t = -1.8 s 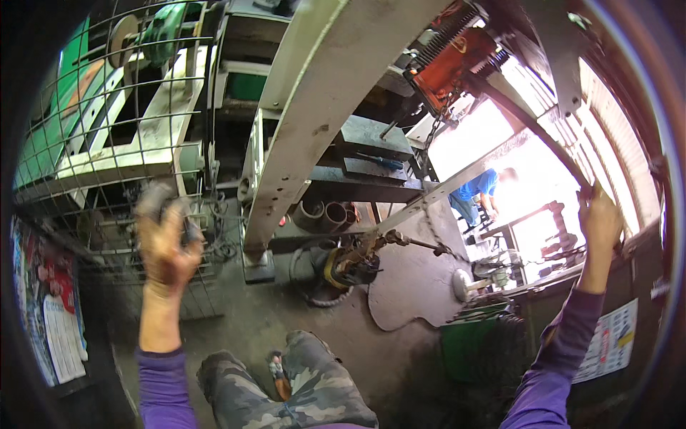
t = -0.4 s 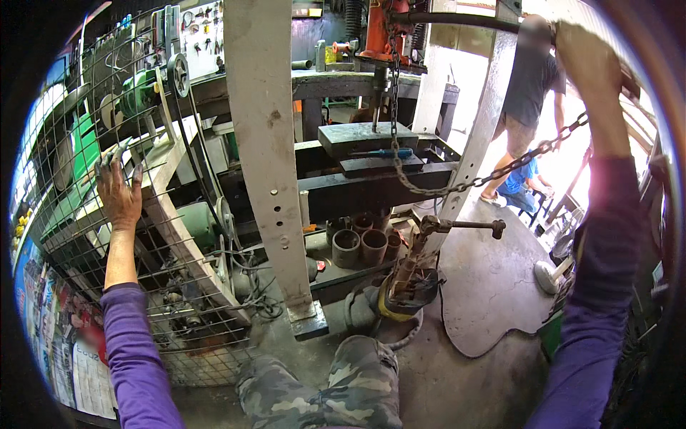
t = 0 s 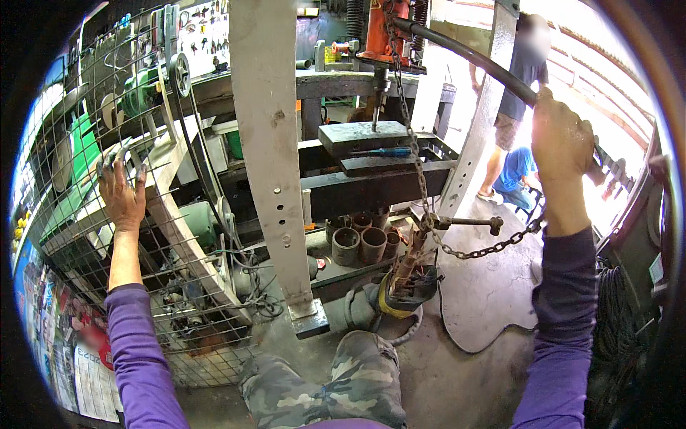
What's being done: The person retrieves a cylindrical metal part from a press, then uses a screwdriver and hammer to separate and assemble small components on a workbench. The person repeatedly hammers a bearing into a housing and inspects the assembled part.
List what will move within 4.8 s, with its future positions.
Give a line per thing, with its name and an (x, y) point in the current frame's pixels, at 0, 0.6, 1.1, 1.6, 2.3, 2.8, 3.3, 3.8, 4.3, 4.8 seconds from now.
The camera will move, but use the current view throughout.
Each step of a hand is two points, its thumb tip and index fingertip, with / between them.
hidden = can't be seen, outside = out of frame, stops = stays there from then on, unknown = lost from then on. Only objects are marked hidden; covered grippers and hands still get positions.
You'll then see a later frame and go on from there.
long black jack handle pipe: (498, 72) (495, 14) (494, 65) (482, 9) (506, 38) (502, 72) (484, 19) (506, 33) (507, 49) (498, 69)
right hand: (548, 112)/(549, 110) (555, 16)/(550, 7) (549, 95)/(552, 97) (559, 21)/(557, 20) (568, 58)/(569, 63) (544, 99)/(542, 87) (569, 44)/(566, 41) (572, 56)/(559, 36) (566, 75)/(553, 53) (549, 101)/(547, 88)

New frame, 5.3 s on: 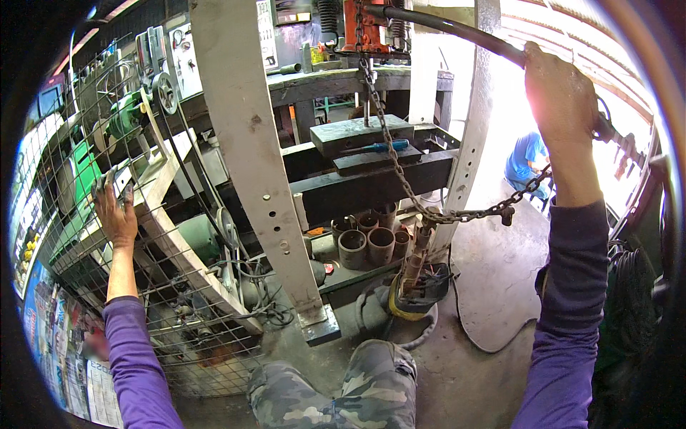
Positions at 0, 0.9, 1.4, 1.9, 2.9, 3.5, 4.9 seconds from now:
long black jack handle pipe: (493, 44) (495, 45) (478, 21) outside hidden hidden outside
left hand: (129, 188)/(109, 172) (126, 185)/(110, 169) (141, 213)/(119, 191) (134, 262)/(121, 224) outside unknown
right hand: (541, 68)/(538, 57) (528, 65)/(527, 59) (529, 87)/(534, 90) (626, 206)/(618, 191) unknown

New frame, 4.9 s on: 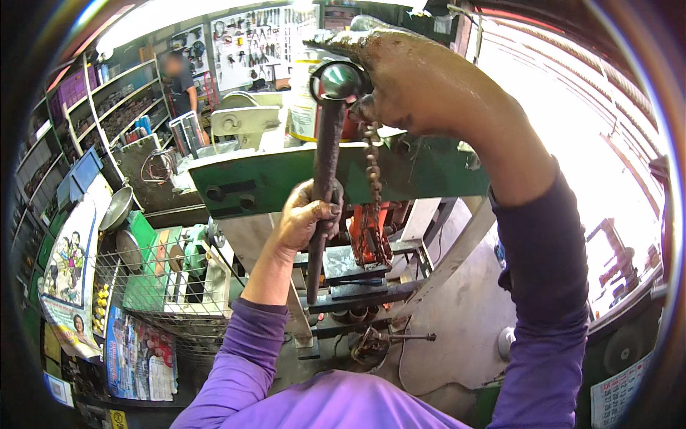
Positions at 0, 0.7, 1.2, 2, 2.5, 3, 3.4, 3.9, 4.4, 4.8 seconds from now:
long black jack handle pipe: (324, 182) (293, 209) (321, 255) stops
blue-handled screwdriver: (356, 282) (356, 282) (356, 282) (356, 282) hidden hidden hidden (380, 301) (461, 338) (528, 341)
metal shaft with round housing: hidden hidden hidden hidden hidden hidden (359, 271) (359, 324) (398, 368) (443, 363)
short cylindrical metal sleeve: hidden hidden hidden hidden hidden hidden hidden (365, 296) (422, 351) (499, 350)
left hand: (336, 209)/(336, 197) (355, 319)/(354, 301) (363, 279)/(351, 270) (360, 245)/(355, 239) (361, 247)/(355, 239) (362, 250)/(356, 241) (378, 268)/(373, 260) (367, 297)/(378, 299) (421, 357)/(425, 353) (472, 353)/(471, 339)
right hand: (364, 111)/(359, 85) (389, 304)/(391, 302) (385, 261)/(384, 258) (373, 247)/(382, 252) (381, 255)/(382, 255) (375, 256)/(374, 251) (379, 296)/(378, 281) (380, 316)/(385, 320) (436, 360)/(432, 335) (508, 353)/(501, 340)

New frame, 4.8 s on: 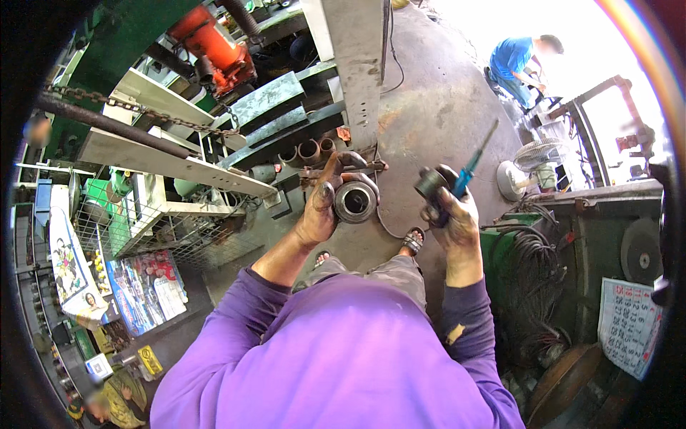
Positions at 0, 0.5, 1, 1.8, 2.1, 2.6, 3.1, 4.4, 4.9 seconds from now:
blue-handled screwdriver: (468, 172) (527, 205) (540, 154) (488, 25) (461, 4) outside outside outside outside
metal shaft with round housing: (355, 202) (495, 146) (501, 72) outside outside outside outside outside outside
short cylindrical metal sleeve: (430, 183) (513, 213) (532, 156) (502, 31) (476, 9) outside outside outside outside
left hand: (322, 187)/(363, 162) (489, 119)/(480, 112) (475, 39)/(503, 56) outside outside outside outside outside outside
right hand: (443, 189)/(438, 166) (517, 213)/(513, 204) (536, 151)/(530, 149) (502, 26)/(494, 30) (475, 5)/(469, 9) outside outside outside outside

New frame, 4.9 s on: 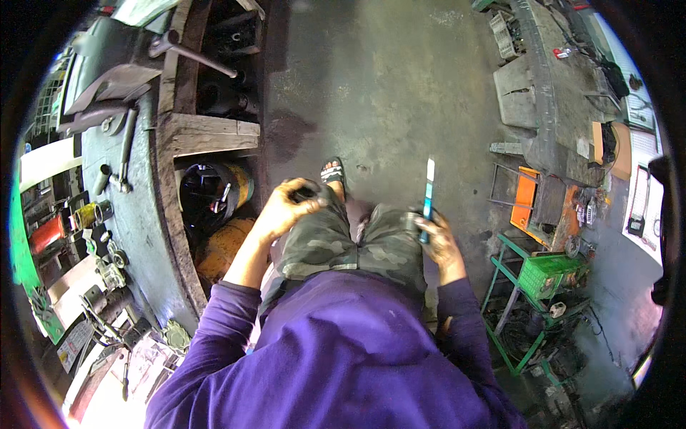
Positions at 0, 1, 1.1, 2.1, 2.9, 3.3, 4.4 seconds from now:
blue-handled screwdriver: (429, 196) (348, 196) (347, 198) (318, 182) (143, 169) (103, 188) (109, 174)
metal shaft with round housing: (307, 196) (360, 208) (359, 209) (341, 195) (177, 161) (127, 165) (121, 205)
short cylindrical metal sleeve: (418, 221) (361, 199) (361, 201) (345, 183) (179, 146) (126, 154) hidden
flat metal bearing ring: (361, 168) (361, 168) (361, 168) (346, 118) (228, 18) (137, 73) (98, 151)
left hand: (323, 204)/(317, 193) (364, 207)/(357, 207) (366, 208)/(358, 207) (347, 189)/(340, 188) (174, 158)/(178, 146) (122, 167)/(128, 157) (120, 175)/(118, 183)
right hand: (416, 221)/(413, 210) (358, 198)/(358, 197) (359, 199)/(359, 198) (351, 119)/(345, 118) (244, 23)/(242, 12) (158, 71)/(149, 63) (109, 141)/(110, 134)

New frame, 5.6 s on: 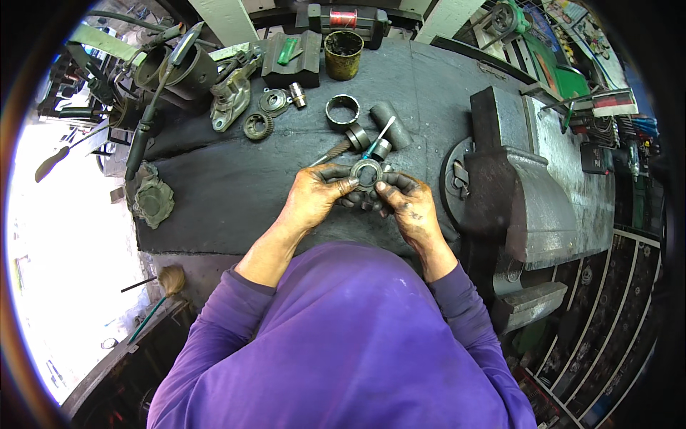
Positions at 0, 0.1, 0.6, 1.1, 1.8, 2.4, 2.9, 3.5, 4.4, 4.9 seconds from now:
flat metal bearing ring: (367, 174) (367, 175) (369, 177) (370, 179) (366, 180) (364, 180) (361, 184) (360, 194) (361, 183) (354, 193)
left hand: (356, 181)/(357, 177) (355, 181)/(354, 178) (349, 175)/(356, 178) (350, 176)/(356, 182) (350, 185)/(352, 184) (351, 188)/(348, 184) (348, 188)/(347, 182) (346, 192)/(351, 189) (344, 186)/(344, 178) (342, 190)/(342, 185)
right hand: (379, 182)/(375, 181) (377, 184)/(373, 185) (386, 183)/(376, 189) (390, 182)/(382, 191) (381, 187)/(375, 191) (374, 191)/(371, 193) (373, 186)/(372, 182) (371, 196)/(370, 194) (372, 192)/(370, 193) (365, 195)/(364, 194)

